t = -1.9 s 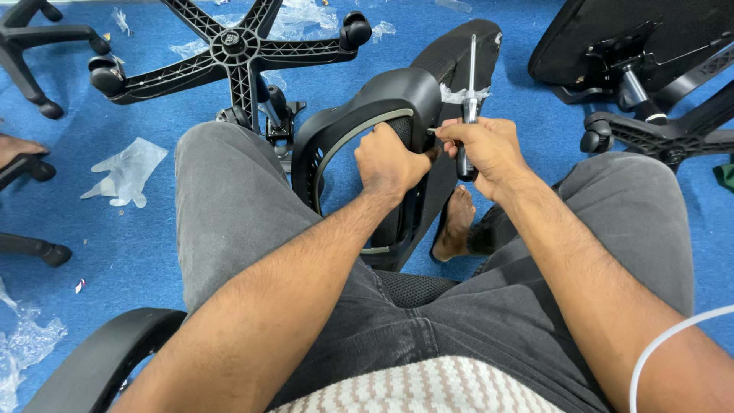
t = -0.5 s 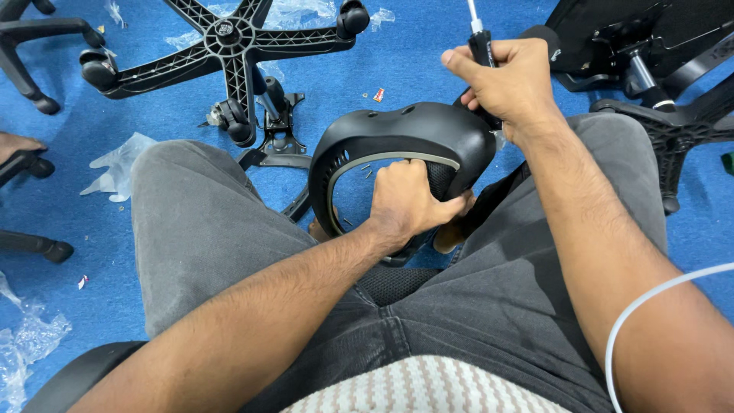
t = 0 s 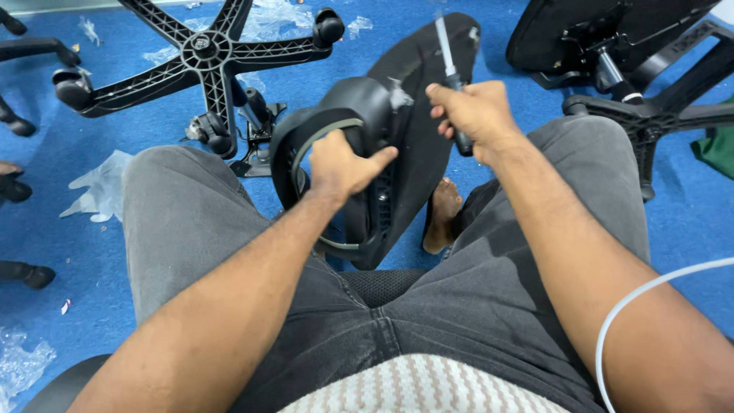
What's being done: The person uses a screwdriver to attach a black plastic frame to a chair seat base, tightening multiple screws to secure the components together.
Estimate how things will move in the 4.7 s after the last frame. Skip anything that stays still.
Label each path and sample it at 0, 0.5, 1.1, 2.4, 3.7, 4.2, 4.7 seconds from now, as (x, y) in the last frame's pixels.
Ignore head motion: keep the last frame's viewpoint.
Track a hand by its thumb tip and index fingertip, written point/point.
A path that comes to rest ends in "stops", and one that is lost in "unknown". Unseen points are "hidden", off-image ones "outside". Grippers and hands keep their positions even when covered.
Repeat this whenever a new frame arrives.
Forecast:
black-handled screwdriver: (454, 87) (453, 101) (444, 105) (509, 118) (480, 112) (471, 110) (460, 109)
black chair seat cushion: (422, 126) (443, 123) (438, 122) (456, 136) (439, 134) (440, 127) (430, 125)
black plastic armrest frame: (342, 166) (346, 161) (341, 162) (364, 183) (298, 188) (295, 196) (289, 181)
left hand: (392, 153)/(344, 137) (409, 135)/(397, 122) (378, 85)/(385, 116) (393, 95)/(397, 123) (349, 208)/(321, 200) (345, 229)/(326, 224) (332, 210)/(306, 188)
right hand: (430, 89)/(436, 108) (423, 68)/(429, 103) (397, 92)/(418, 126) (451, 95)/(473, 111) (410, 113)/(431, 128) (399, 119)/(454, 123) (386, 128)/(447, 124)

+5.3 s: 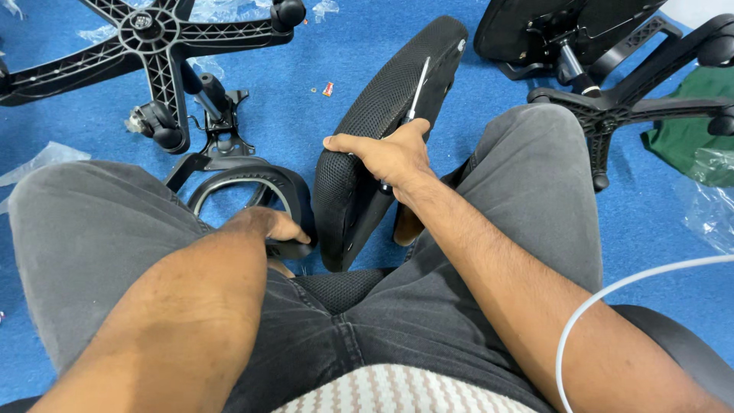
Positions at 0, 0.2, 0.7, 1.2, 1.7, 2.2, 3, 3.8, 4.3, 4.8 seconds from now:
black-handled screwdriver: (409, 117) (408, 119) (407, 121) (384, 141) (391, 154) (396, 146) (400, 166) (425, 122) (442, 143) (438, 210)
black chair seat cushion: (387, 135) (387, 139) (383, 142) (349, 160) (357, 154) (345, 127) (356, 74) (356, 74) (339, 132) (336, 145)
black plastic armrest frame: (252, 204) (253, 209) (247, 207) (272, 185) stops
left hand: (311, 240)/(295, 236) (313, 240)/(297, 240) (311, 217)/(298, 230) (341, 102)/(325, 122) (355, 158)/(315, 128) (348, 104)/(312, 94) (371, 106)/(348, 107) (369, 57)/(353, 113) (285, 92)/(278, 115) (277, 115)/(278, 132)
right hand: (331, 143)/(402, 132) (329, 145)/(402, 132) (329, 148)/(399, 134) (347, 127)/(363, 144) (366, 127)/(374, 145) (376, 124)/(381, 141) (376, 138)/(383, 163) (400, 150)/(432, 124) (418, 183)/(450, 158) (427, 175)/(420, 200)

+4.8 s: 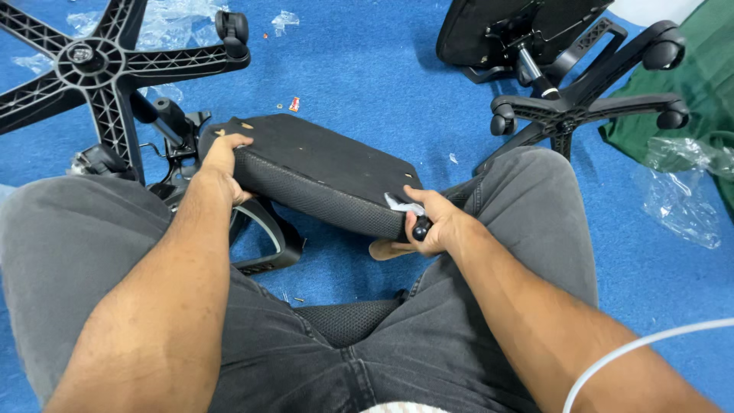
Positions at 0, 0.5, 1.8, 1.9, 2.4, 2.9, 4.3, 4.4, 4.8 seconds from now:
black-handled screwdriver: (422, 226) (440, 165) (355, 184) (350, 187) (345, 196) (352, 185) (344, 198) (352, 190) (373, 166)
black chair seat cushion: (315, 170) (324, 112) (319, 130) (333, 143) stops
black plastic armrest frame: (262, 232) (262, 232) (262, 232) (217, 146) (230, 150) (234, 147) (242, 268) (244, 257) (308, 235)
left hand: (250, 137)/(251, 154) (258, 105)/(265, 112) (274, 198)/(274, 209) (268, 209)/(254, 218) (290, 215)/(271, 228) (293, 146)/(273, 156) (300, 219)/(266, 195) (286, 203)/(260, 190) (277, 173)/(280, 167)
right hand: (409, 191)/(404, 216) (420, 147)/(421, 157) (344, 189)/(346, 192) (340, 191)/(343, 196) (334, 199)/(336, 206) (335, 175)/(339, 187) (346, 203)/(349, 205) (356, 194)/(358, 199) (375, 180)/(379, 184)

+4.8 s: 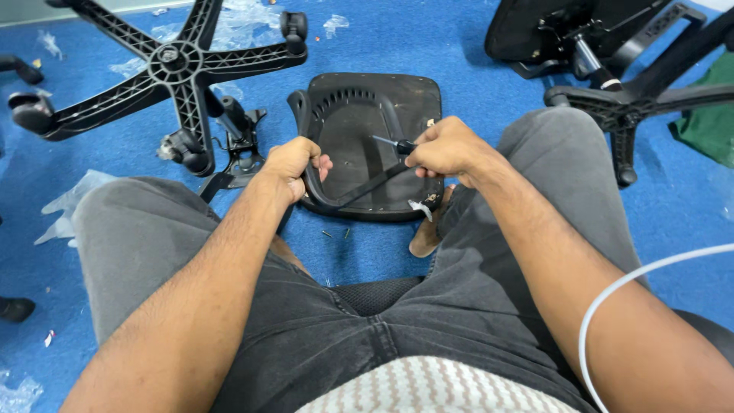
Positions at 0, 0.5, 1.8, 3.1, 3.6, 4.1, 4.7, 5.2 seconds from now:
black-handled screwdriver: (406, 147) (399, 155) (367, 165) (380, 127) stops
black plastic armrest frame: (347, 149) (354, 179) (361, 177) (341, 148) (346, 151) stops
left hand: (317, 159)/(320, 154) (319, 190)/(322, 184) (337, 148)/(331, 173) (322, 96)/(323, 96) (327, 99)/(326, 96) stops
right hand: (408, 161)/(412, 164) (405, 148)/(408, 158) (376, 151)/(380, 168) (395, 118)/(395, 132) (395, 119)/(394, 134) (390, 129)/(397, 133) (391, 129)/(396, 130) (392, 127)/(395, 139)

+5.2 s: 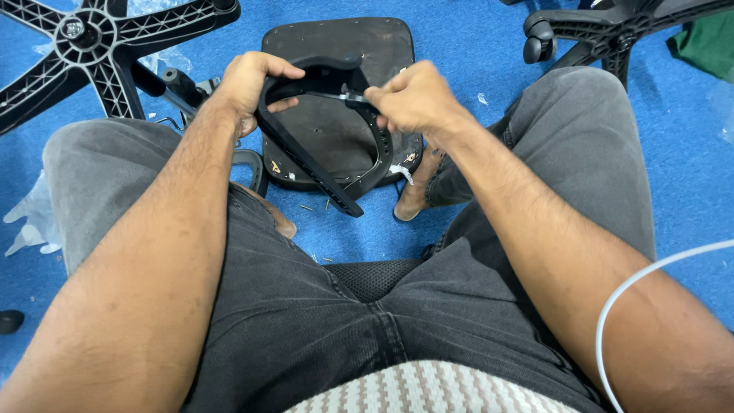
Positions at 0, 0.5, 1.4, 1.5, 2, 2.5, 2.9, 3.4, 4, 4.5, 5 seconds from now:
black-handled screwdriver: (358, 99) (359, 87) (397, 90) (399, 91) (393, 100) (389, 100) (383, 40) (397, 32) (386, 42) (398, 52) (395, 63)
black plastic armrest frame: (326, 130) (325, 129) (320, 131) (319, 133) (319, 163) (327, 155) (346, 96) (351, 96) (350, 99) (358, 104) (357, 106)
left hand: (293, 72)/(294, 71) (287, 72)/(288, 70) (305, 58)/(302, 83) (308, 56)/(296, 93) (332, 127)/(302, 150) (319, 125)/(314, 135) (308, 73)/(313, 63) (314, 76)/(315, 52) (318, 79)/(315, 67) (328, 100)/(325, 82) (328, 104)/(323, 88)
right hand: (370, 95)/(375, 109) (366, 89)/(375, 73) (413, 92)/(412, 74) (414, 94)/(412, 77) (405, 100)/(404, 84) (396, 77)/(404, 84) (403, 9)/(400, 34) outside/(413, 27) (415, 3)/(415, 49) (413, 34)/(435, 24) (417, 47)/(425, 35)

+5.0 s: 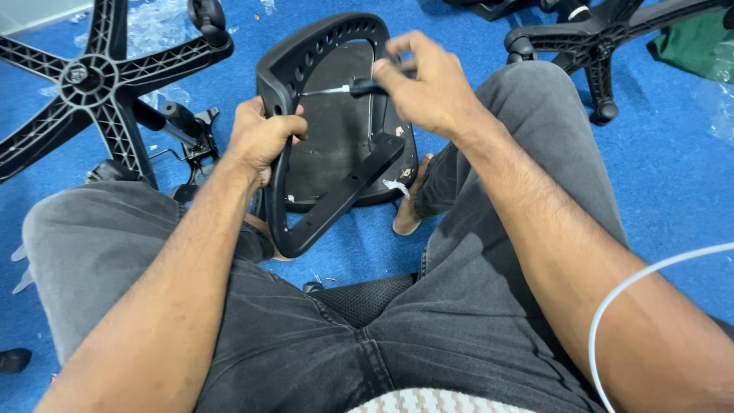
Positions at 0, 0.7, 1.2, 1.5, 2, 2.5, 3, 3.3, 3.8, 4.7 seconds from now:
black-handled screwdriver: (365, 86) (390, 66) (334, 144) (333, 151) (345, 150) (274, 182) (335, 126) (355, 38) (319, 55) (318, 78)
black plastic armrest frame: (333, 130) (308, 149) (319, 120) (324, 141) (341, 131) (305, 149) (278, 127) (294, 117) stops
left hand: (303, 130)/(298, 114) (290, 145)/(279, 137) (300, 157)/(282, 128) (306, 191)/(286, 147) (278, 146)/(299, 131) (229, 93)/(246, 105) (208, 73)/(219, 93) (181, 63)/(210, 83) (188, 61)/(215, 81) (199, 71)/(220, 94)
right hand: (384, 69)/(392, 57) (393, 40)/(402, 44) (299, 44)/(304, 81) (279, 66)/(311, 100) (273, 106)/(298, 126) (247, 218)/(273, 192) (308, 123)/(317, 92) outside (327, 27)/(350, 1) (318, 41)/(364, 48)

